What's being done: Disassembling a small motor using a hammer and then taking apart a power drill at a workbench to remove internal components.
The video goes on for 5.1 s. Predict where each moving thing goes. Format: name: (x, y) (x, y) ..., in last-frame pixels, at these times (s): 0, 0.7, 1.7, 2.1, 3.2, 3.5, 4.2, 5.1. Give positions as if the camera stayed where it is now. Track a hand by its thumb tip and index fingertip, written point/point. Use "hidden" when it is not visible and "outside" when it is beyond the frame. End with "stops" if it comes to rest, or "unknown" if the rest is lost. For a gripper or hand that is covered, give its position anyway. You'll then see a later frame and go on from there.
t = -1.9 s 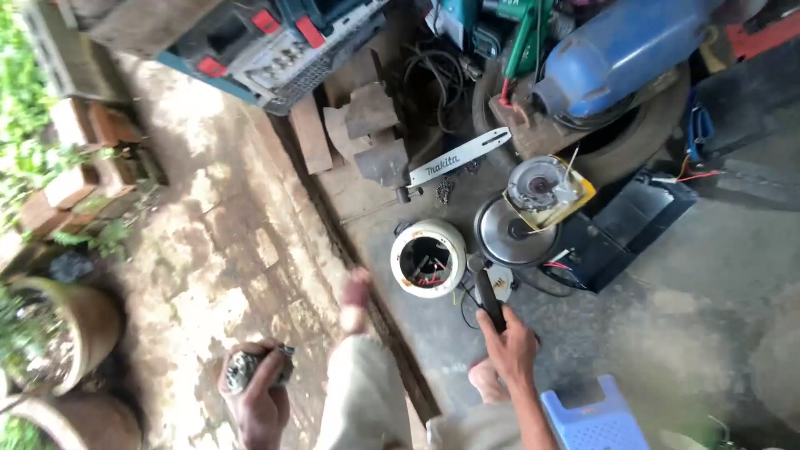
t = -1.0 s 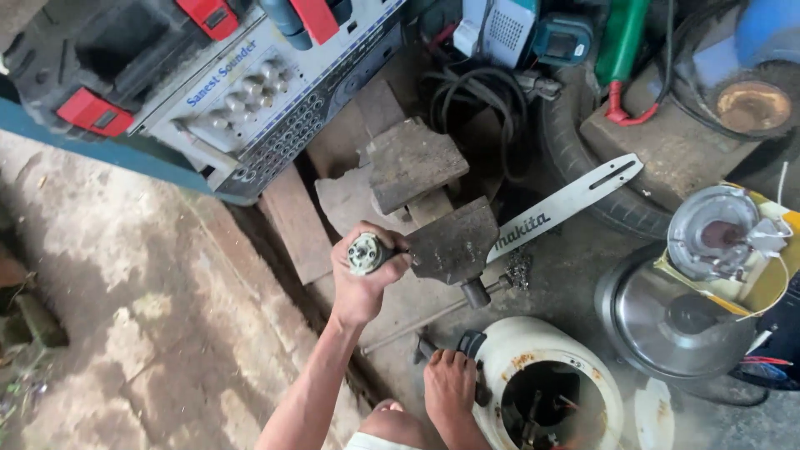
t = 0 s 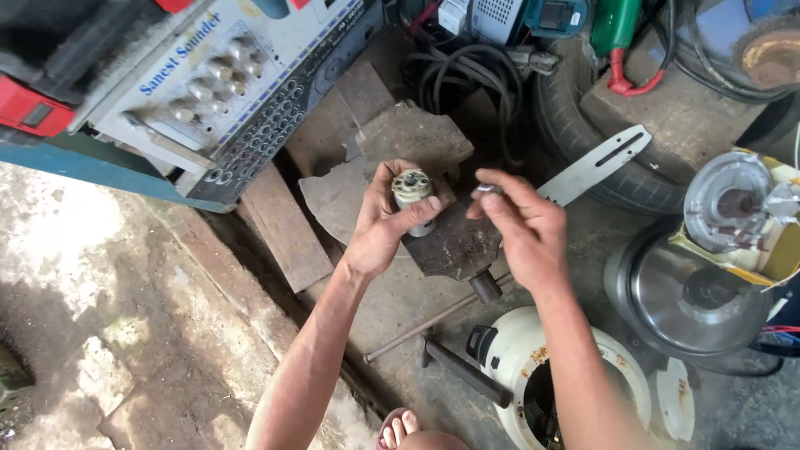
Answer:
small cylindrical motor: (414, 198) (425, 187) (439, 204) stops
ball-peen hammer with dark handle: (460, 368) (460, 368) (460, 368) (460, 368) (460, 368) (460, 368) (436, 335) (596, 232)
small metal socket: (486, 190) (540, 186) (490, 186) (458, 194) (434, 193) stops
left hand: (438, 202)/(422, 175) (431, 193)/(437, 155) (454, 223)/(453, 188) (454, 228)/(463, 181) (434, 200)/(447, 187) (440, 201)/(447, 188) (442, 202)/(440, 197) (436, 202)/(437, 199)
right hand: (488, 201)/(479, 180) (540, 194)/(531, 173) (492, 191)/(494, 174) (455, 201)/(458, 162) (436, 194)/(430, 178) (439, 195)/(430, 178) (430, 345)/(454, 345) (592, 300)/(623, 219)

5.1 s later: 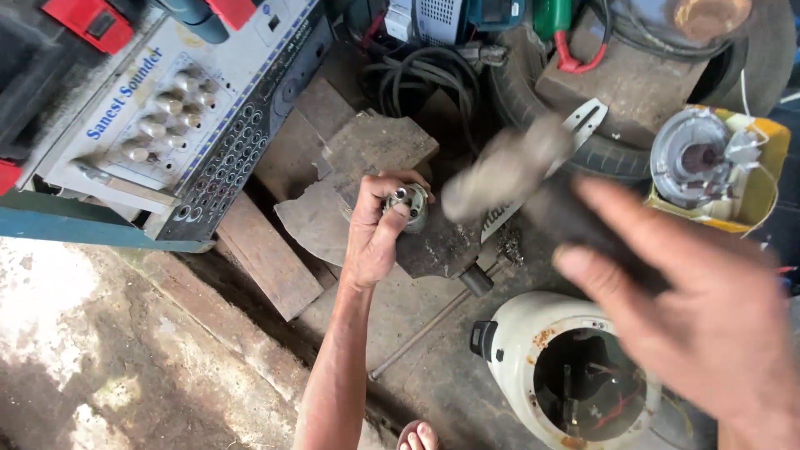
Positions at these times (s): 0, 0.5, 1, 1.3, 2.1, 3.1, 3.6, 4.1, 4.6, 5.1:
ball-peen hammer with dark handle: (562, 206) (474, 189) (466, 182) (465, 185) (507, 175) (461, 190) (460, 201) (464, 196) (460, 193) (484, 181)
small metal socket: (400, 195) (406, 197) (410, 199) stops
left hand: (403, 204)/(404, 201) (410, 211)/(413, 203) (407, 211)/(415, 195) (406, 211)/(410, 201) (407, 213)/(407, 205) (409, 213)/(412, 206) (411, 213)/(417, 206) (413, 216)/(418, 208) (410, 214)/(412, 208) (409, 213)/(411, 209)
right hand: (569, 274)/(584, 188) (508, 219)/(460, 183) (490, 212)/(449, 173) (486, 227)/(441, 176) (505, 205)/(517, 178) (479, 222)/(467, 160) (480, 231)/(460, 179) (491, 222)/(471, 172) (485, 226)/(469, 174) (507, 212)/(508, 154)

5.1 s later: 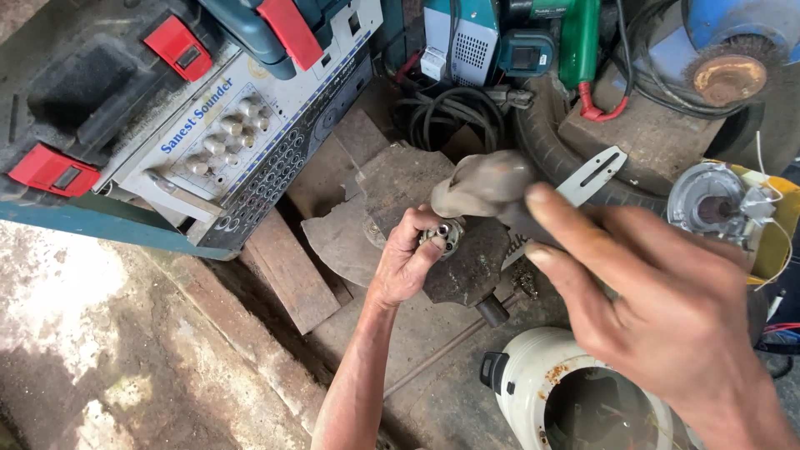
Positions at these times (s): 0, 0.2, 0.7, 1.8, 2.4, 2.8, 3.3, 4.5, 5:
small cylindrical motor: (441, 235) (440, 242) (439, 241) (442, 223) (439, 220) (436, 218) (440, 216) (369, 399) (348, 307)
ball-peen hammer with dark handle: (525, 215) (485, 233) (482, 229) (548, 170) (538, 183) (545, 247) (484, 405) (479, 420) (464, 393)
small metal socket: (444, 230) hidden hidden (507, 201) (500, 208) hidden hidden hidden hidden
left hand: (438, 238)/(440, 234) (437, 241)/(435, 239) (439, 241)/(442, 235) (464, 241)/(448, 202) (460, 233)/(435, 194) (455, 230)/(431, 194) (461, 231)/(433, 195) (380, 417)/(371, 376) (380, 317)/(367, 290)
right hand: (540, 244)/(546, 192) (507, 265)/(485, 217) (516, 256)/(487, 210) (508, 188)/(511, 197) (499, 201)/(504, 204) (513, 258)/(514, 266) (466, 423)/(467, 438) (456, 424)/(459, 429) unknown

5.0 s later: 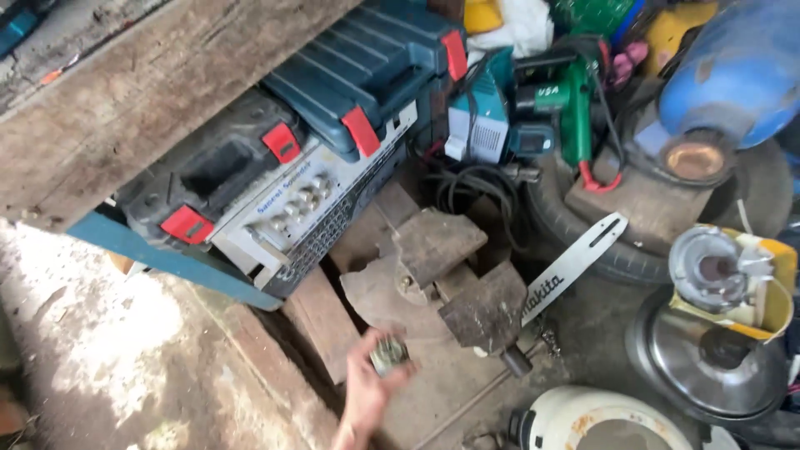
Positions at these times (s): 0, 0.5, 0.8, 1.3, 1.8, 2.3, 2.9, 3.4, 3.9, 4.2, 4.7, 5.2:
small cylindrical motor: (389, 355) (422, 149) (407, 114) (384, 97) (384, 66) (413, 107) (370, 175) (346, 154) (332, 166) (319, 180) (319, 141) (325, 125)
small metal socket: hidden hidden (563, 312) (615, 183) hidden hidden hidden hidden hidden hidden hidden hidden
blue tool case with red latches: (362, 69) (365, 74) (370, 74) (372, 66) (366, 56) (375, 66) (383, 75) (384, 77) (385, 86) (384, 104) (386, 108) (382, 80)
left hand: (416, 366)/(405, 341) (432, 174)/(417, 149) (430, 131)/(411, 115) (404, 109)/(380, 97) (409, 74)/(404, 67) (429, 107)/(423, 101) (330, 126)/(373, 163) (343, 106)/(356, 160) (338, 107)/(324, 168) (338, 126)/(335, 176) (349, 98)/(351, 145) (375, 122)/(354, 130)

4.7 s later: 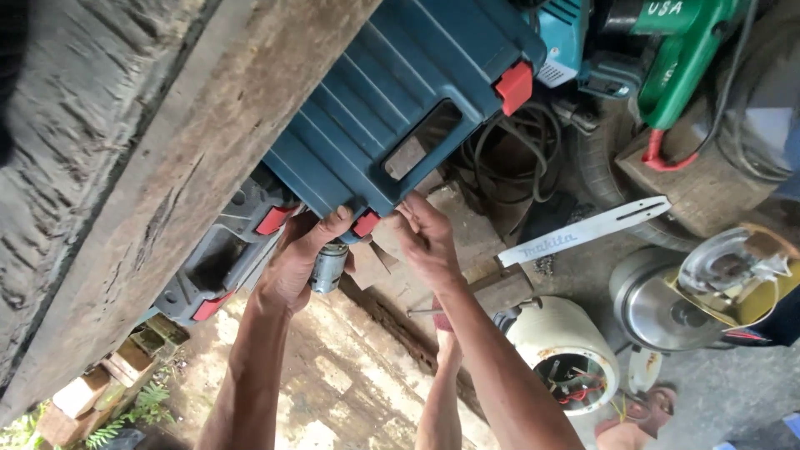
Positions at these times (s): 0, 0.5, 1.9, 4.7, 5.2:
small cylindrical motor: (328, 266) (334, 285) hidden hidden hidden
ball-peen hammer with dark handle: (480, 363) (480, 363) (480, 363) outside outside
blue tool case with red latches: (400, 112) (395, 110) (403, 80) hidden hidden
left hand: (353, 203)/(361, 221) (390, 263)/(366, 260) (427, 125)/(465, 52) unknown
right hand: (385, 215)/(382, 185) (549, 144)/(516, 121) (496, 98)/(515, 43) outside outside

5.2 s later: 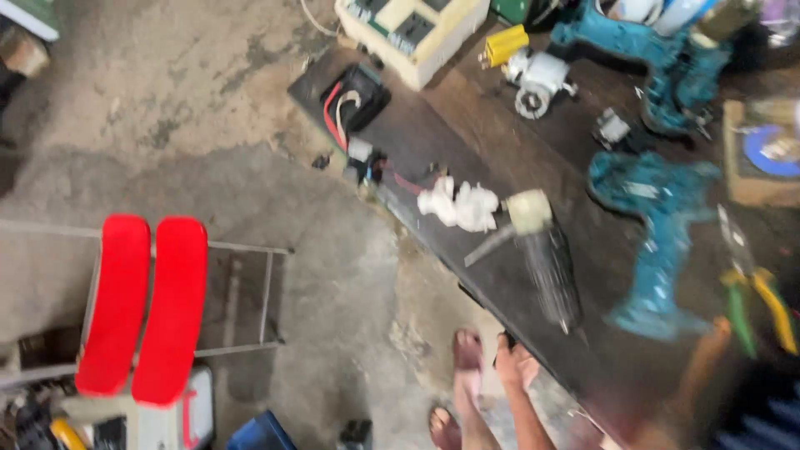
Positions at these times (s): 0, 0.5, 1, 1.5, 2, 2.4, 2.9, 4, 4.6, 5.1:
small cylindrical motor: hidden (412, 267) (369, 319) (318, 257) (352, 176) (301, 38) outside outside (254, 17) outside
drill gearbox with black chuck: (545, 256) (545, 256) (545, 256) (545, 256) (578, 234) (544, 297) (480, 234) (474, 100) (442, 168) (490, 229)
crumpled white rag: (459, 205) (459, 205) (413, 321) hidden hidden hidden hidden hidden hidden hidden
right hand: (503, 334)/(522, 336) (442, 402)/(443, 398) (401, 302)/(382, 281) (516, 251)/(575, 258) (557, 243)/(624, 255) (567, 328)/(649, 323) (471, 204)/(555, 207) (414, 167)/(568, 126) (550, 214)/(549, 175) (595, 300)/(614, 249)

